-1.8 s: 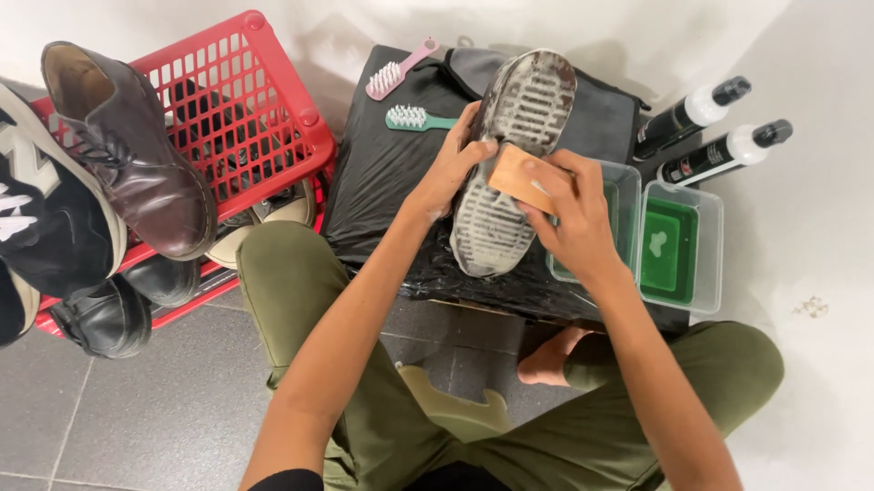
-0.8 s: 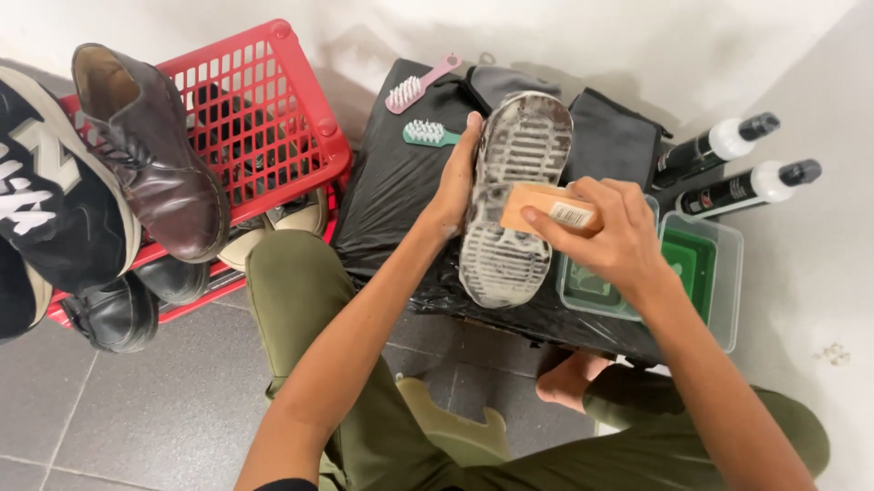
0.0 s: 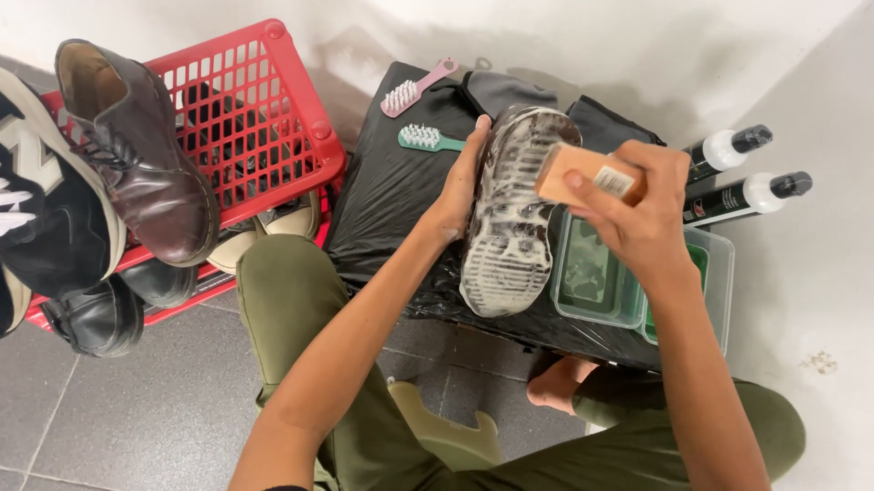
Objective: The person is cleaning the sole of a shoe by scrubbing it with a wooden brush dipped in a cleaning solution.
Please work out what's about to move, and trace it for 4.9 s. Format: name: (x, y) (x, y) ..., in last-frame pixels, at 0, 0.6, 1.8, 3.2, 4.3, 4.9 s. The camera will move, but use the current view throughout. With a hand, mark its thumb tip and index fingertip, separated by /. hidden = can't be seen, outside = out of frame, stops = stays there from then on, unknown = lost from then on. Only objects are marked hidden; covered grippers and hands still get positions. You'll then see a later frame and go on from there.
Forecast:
dark leather shoe with soapy ridged sole: (518, 210) (518, 220) (514, 212) (526, 192) (531, 164) (519, 152)
wooden scrub brush: (587, 179) (569, 156) (555, 227) (552, 234) (575, 217) (583, 215)
left hand: (488, 121)/(521, 117) (483, 132)/(495, 122) (491, 121)/(525, 128) (493, 113)/(542, 107) (552, 151)/(496, 119) (516, 136)/(474, 114)
right hand: (581, 200)/(572, 174) (562, 185)/(550, 149) (553, 245)/(543, 231) (547, 245)/(538, 235) (569, 243)/(581, 201) (581, 246)/(586, 197)

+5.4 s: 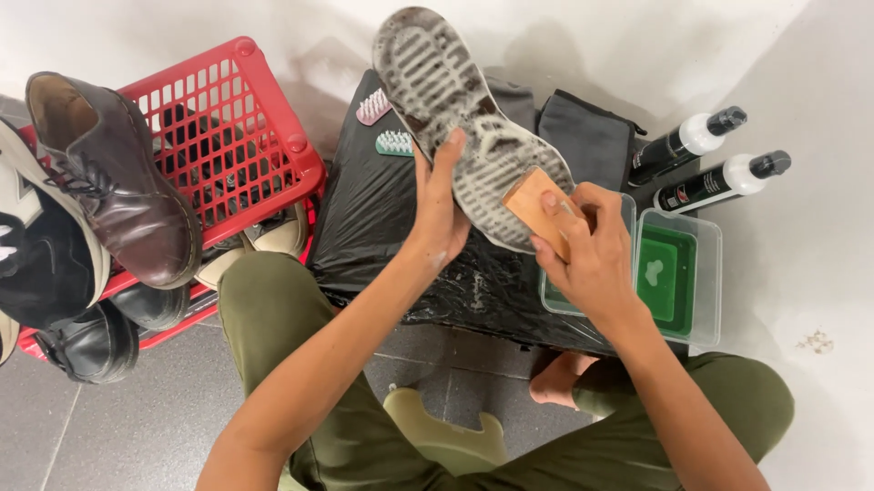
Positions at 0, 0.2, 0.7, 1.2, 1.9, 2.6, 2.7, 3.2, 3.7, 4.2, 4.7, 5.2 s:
dark leather shoe with soapy ridged sole: (474, 134) (494, 143) (492, 139) (491, 137) (513, 151) (509, 148) (517, 160) (514, 155) (500, 147) (508, 155) (496, 135) (496, 135)
wooden scrub brush: (544, 210) (554, 213) (546, 222) (545, 221) (553, 214) (553, 217) (553, 210) (563, 224) (559, 209) (556, 205) (556, 199) (552, 199)
left hand: (470, 103)/(414, 102) (490, 144)/(437, 122) (484, 125)/(434, 114) (487, 128)/(440, 109) (516, 141)/(463, 106) (502, 145)/(450, 121) (519, 148)/(464, 120) (522, 157)/(471, 128) (522, 151)/(466, 122) (528, 152)/(467, 117) (527, 140)/(467, 108) (525, 141)/(465, 105)
right hand: (538, 237)/(547, 190) (546, 237)/(560, 189) (532, 248)/(510, 205) (532, 246)/(508, 205) (536, 237)/(513, 197) (535, 238)/(518, 198) (538, 229)/(519, 186) (548, 242)/(530, 202) (543, 229)/(523, 186) (543, 225)/(520, 183) (537, 218)/(522, 174) (534, 216)/(516, 171)

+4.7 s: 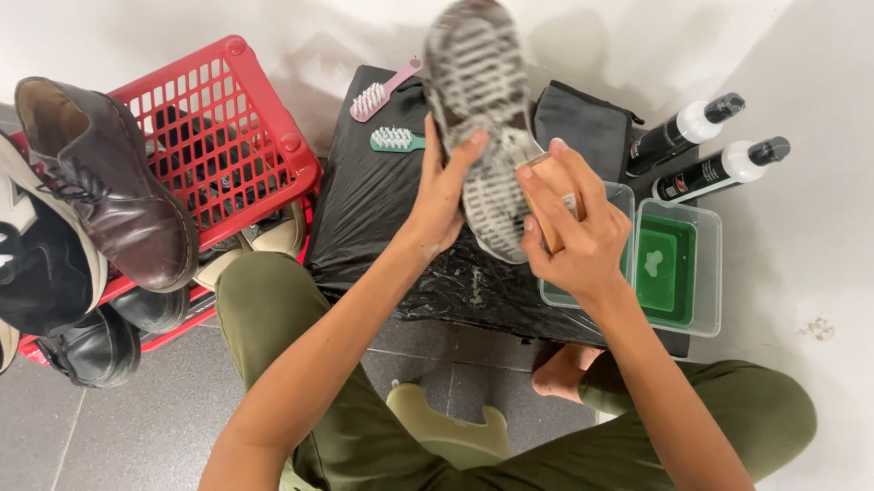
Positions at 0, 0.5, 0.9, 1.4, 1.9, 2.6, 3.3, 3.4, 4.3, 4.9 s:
dark leather shoe with soapy ridged sole: (492, 131) (491, 131) (493, 132) (496, 143) (509, 154) (501, 151) (480, 127) (482, 132) (504, 153) (500, 149)
wooden scrub brush: (553, 195) (548, 196) (548, 196) (543, 197) (549, 195) (541, 193) (535, 194) (537, 193) (548, 194) (544, 190)
right hand: (535, 215)/(518, 171) (531, 212)/(512, 168) (531, 214)/(512, 167) (526, 213)/(508, 167) (531, 211)/(515, 167) (524, 210)/(506, 167) (517, 211)/(503, 164) (521, 210)/(506, 162) (530, 207)/(515, 161) (528, 202)/(513, 158)

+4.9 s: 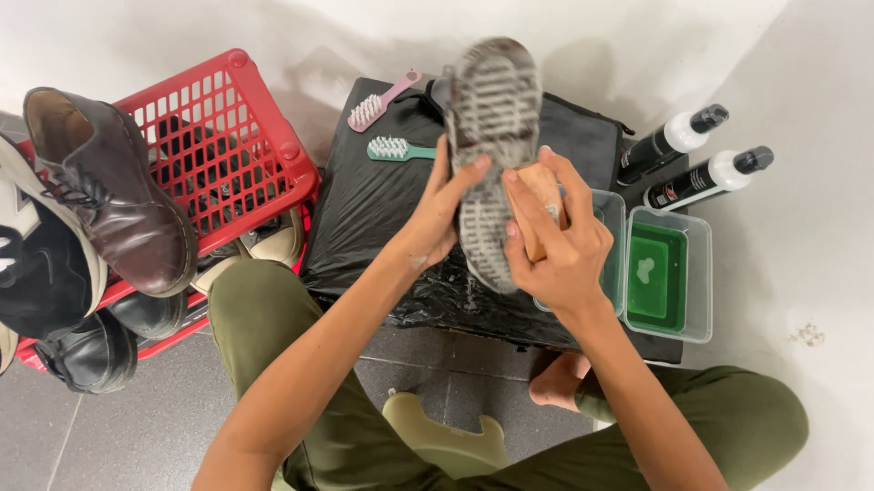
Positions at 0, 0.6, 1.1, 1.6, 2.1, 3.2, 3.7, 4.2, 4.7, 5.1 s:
dark leather shoe with soapy ridged sole: (494, 165) (490, 157) (503, 178) (496, 169) (488, 158) (476, 157) (487, 177) (465, 153) (464, 148) (472, 156)
wooden scrub brush: (537, 205) (535, 207) (535, 206) (530, 210) (525, 214) stops
left hand: (509, 160)/(468, 125) (508, 157)/(463, 126) (511, 158)/(460, 130) (496, 155)/(466, 119) (478, 141)/(440, 121) (470, 152)/(434, 119) (488, 161)/(441, 127) (458, 148)/(428, 117) (472, 157)/(437, 121) (480, 165)/(442, 130)
right hand: (521, 216)/(506, 173) (520, 219)/(503, 175) (521, 220)/(504, 175) (514, 224)/(495, 181) (508, 227)/(489, 185) (506, 227)/(485, 184) (512, 224)/(494, 182) (509, 230)/(488, 188) stops

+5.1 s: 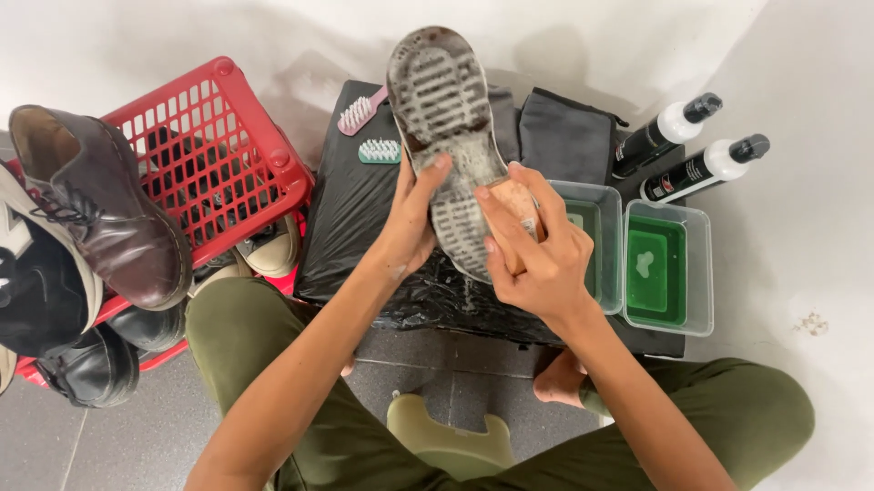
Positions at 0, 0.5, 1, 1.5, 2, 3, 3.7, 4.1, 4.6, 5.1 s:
dark leather shoe with soapy ridged sole: (459, 155) (464, 167) (457, 157) (449, 133) (402, 127) (459, 165) (479, 180) (488, 193) (504, 210) (518, 226)
wooden scrub brush: (512, 218) (516, 219) (513, 220) (500, 223) (509, 222) (516, 223) (519, 221) (520, 222) (536, 217) (561, 207)
left hand: (466, 165)/(428, 130) (455, 158)/(427, 125) (428, 118)/(409, 108) (431, 119)/(417, 106) (365, 92)/(417, 106) (452, 146)/(436, 145) (482, 162)/(441, 128) (482, 170)/(441, 137) (524, 188)/(466, 152) (527, 218)/(482, 169)
right hand: (500, 232)/(477, 191) (500, 234)/(479, 190) (497, 236)/(476, 193) (487, 240)/(463, 201) (498, 239)/(473, 201) (505, 236)/(477, 198) (507, 237)/(481, 195) (508, 234)/(484, 195) (514, 231)/(503, 184) (538, 220)/(539, 169)

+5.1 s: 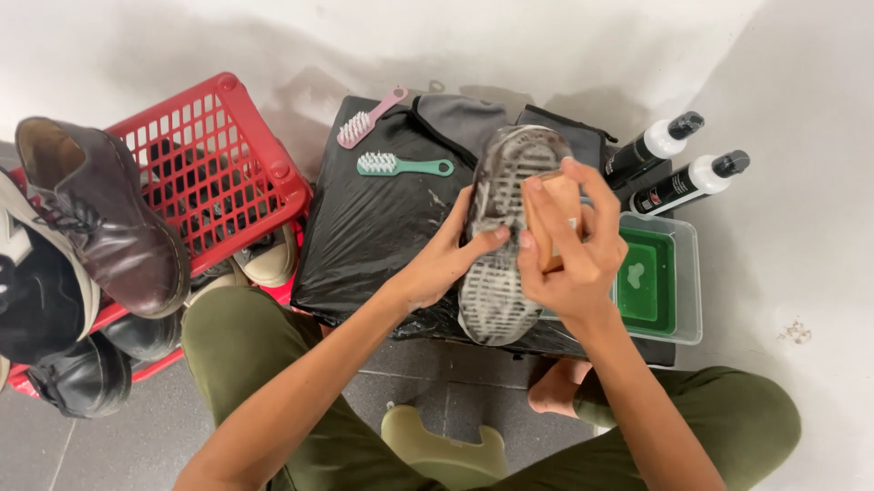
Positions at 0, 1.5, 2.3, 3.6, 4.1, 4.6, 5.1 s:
dark leather shoe with soapy ridged sole: (512, 235) (514, 232) (475, 186) (470, 174) (443, 158) (465, 182) (454, 167)
wooden scrub brush: (552, 215) (550, 220) (507, 231) (504, 235) (508, 234) stops
left hand: (520, 227)/(477, 181) (520, 233)/(479, 179) (473, 182)/(424, 146) (466, 165)/(425, 132) (438, 142)/(413, 124) (465, 161)/(427, 135) (445, 159)/(420, 122)
right hand: (530, 229)/(531, 180) (528, 232)/(522, 186) (493, 247)/(470, 210) (494, 253)/(466, 220) (497, 249)/(470, 218) stops

